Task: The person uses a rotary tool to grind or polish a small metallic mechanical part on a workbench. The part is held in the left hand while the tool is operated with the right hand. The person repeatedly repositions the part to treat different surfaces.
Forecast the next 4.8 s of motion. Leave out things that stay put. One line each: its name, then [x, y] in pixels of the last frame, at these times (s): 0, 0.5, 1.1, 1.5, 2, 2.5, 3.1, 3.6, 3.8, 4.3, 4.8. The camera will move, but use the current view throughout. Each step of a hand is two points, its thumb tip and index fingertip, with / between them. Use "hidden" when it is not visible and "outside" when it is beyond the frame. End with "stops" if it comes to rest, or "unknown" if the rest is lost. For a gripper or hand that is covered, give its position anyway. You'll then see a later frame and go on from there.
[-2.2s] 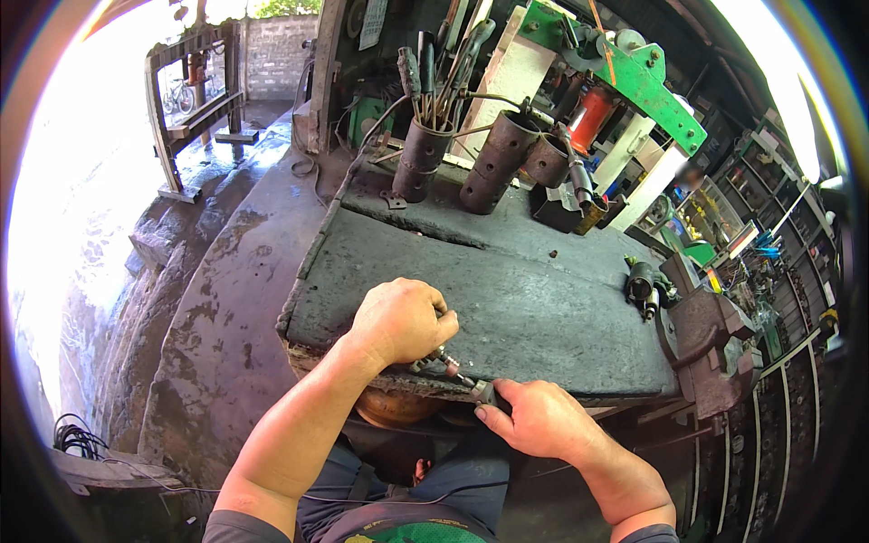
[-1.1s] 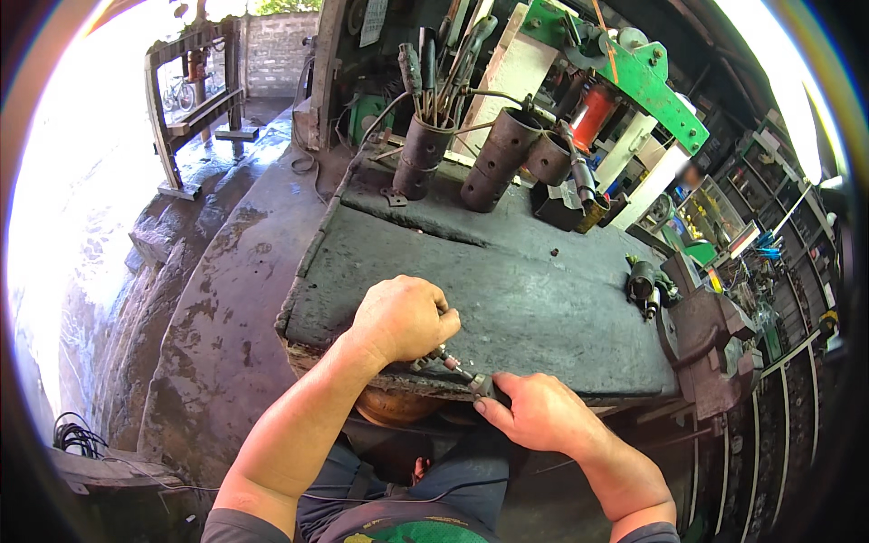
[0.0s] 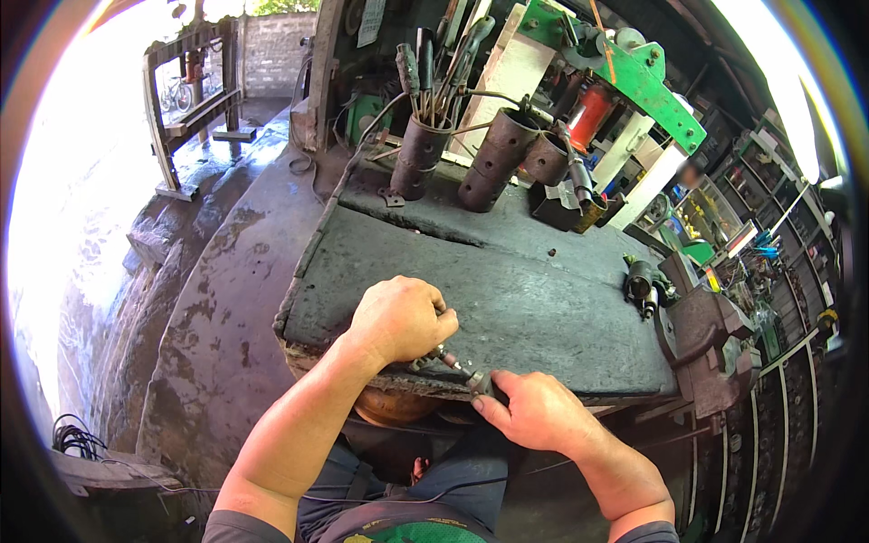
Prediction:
grey rotary tool with pink grinding bit: [485, 386] [489, 380] [492, 385] [508, 394] [509, 424] [504, 432] [502, 423] [501, 382] [503, 376] [494, 386] [496, 381]
small metal mechanical part with threaded stud: [425, 353] [425, 353] [424, 354] [424, 340] [401, 304] [400, 302] [431, 320] [439, 334] stops
left hand: [450, 315]/[434, 314] [449, 314]/[435, 314] [448, 315]/[434, 313] [455, 330]/[429, 305] [418, 332]/[394, 297] [416, 322]/[391, 304] [439, 354]/[440, 294] [459, 316]/[442, 300] [464, 313]/[445, 305] stops
right hand: [475, 401]/[499, 396] [478, 399]/[500, 395] [482, 402]/[504, 397] [500, 405]/[507, 401] [506, 434]/[496, 432] [501, 439]/[491, 433] [499, 432]/[491, 426] [494, 394]/[514, 399] [494, 387]/[517, 393] [486, 399]/[515, 404] [488, 395]/[515, 398]

